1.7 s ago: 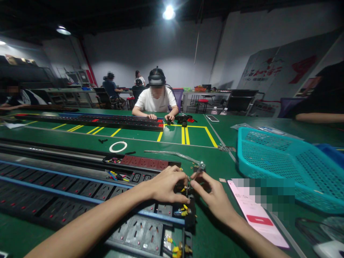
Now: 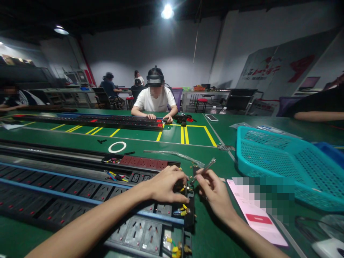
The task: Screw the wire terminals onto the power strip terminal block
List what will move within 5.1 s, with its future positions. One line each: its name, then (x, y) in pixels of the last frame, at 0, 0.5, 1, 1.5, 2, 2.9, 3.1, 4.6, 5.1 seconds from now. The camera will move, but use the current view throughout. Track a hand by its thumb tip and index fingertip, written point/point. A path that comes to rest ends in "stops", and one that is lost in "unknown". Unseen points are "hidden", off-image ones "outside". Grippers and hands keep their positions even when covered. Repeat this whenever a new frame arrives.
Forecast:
silver wrench: (204, 171) (193, 179) (203, 171) (193, 187) (200, 172) (196, 174) (204, 173) (195, 178) (204, 171)
right hand: (196, 176)/(195, 177) (191, 185)/(190, 186) (196, 176)/(195, 177) (193, 189)/(187, 189) (194, 175)/(194, 179) (191, 176)/(193, 185) (196, 178)/(195, 180) (192, 185)/(190, 187) (196, 176)/(195, 181)

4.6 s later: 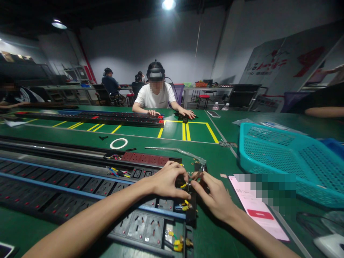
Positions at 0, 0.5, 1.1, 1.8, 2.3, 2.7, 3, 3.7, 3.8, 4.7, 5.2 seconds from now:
silver wrench: (197, 174) (205, 167) (198, 171) (199, 187) (196, 177) (192, 177) (198, 170) (196, 185) (199, 186) (199, 170) (196, 171)
right hand: (193, 181)/(191, 183) (198, 172)/(196, 177) (193, 179)/(193, 182) (195, 187)/(190, 185) (192, 183)/(190, 185) (191, 183)/(190, 186) (191, 174)/(194, 182) (195, 188)/(190, 188) (195, 188)/(191, 187) (192, 175)/(193, 181) (191, 175)/(192, 176)

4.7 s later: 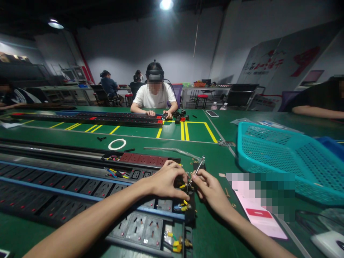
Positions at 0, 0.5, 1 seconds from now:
silver wrench: (197, 170) (194, 171) (205, 170)
right hand: (191, 174)/(192, 181) (190, 175)/(191, 176) (198, 173)/(200, 172)

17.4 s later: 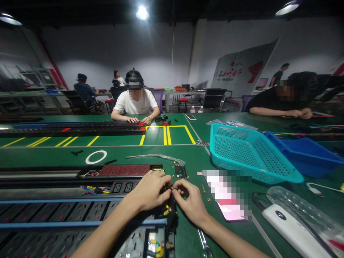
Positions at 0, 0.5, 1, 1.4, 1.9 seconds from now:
right hand: (175, 191)/(173, 192) (174, 191)/(173, 193) (171, 185)/(171, 191) stops

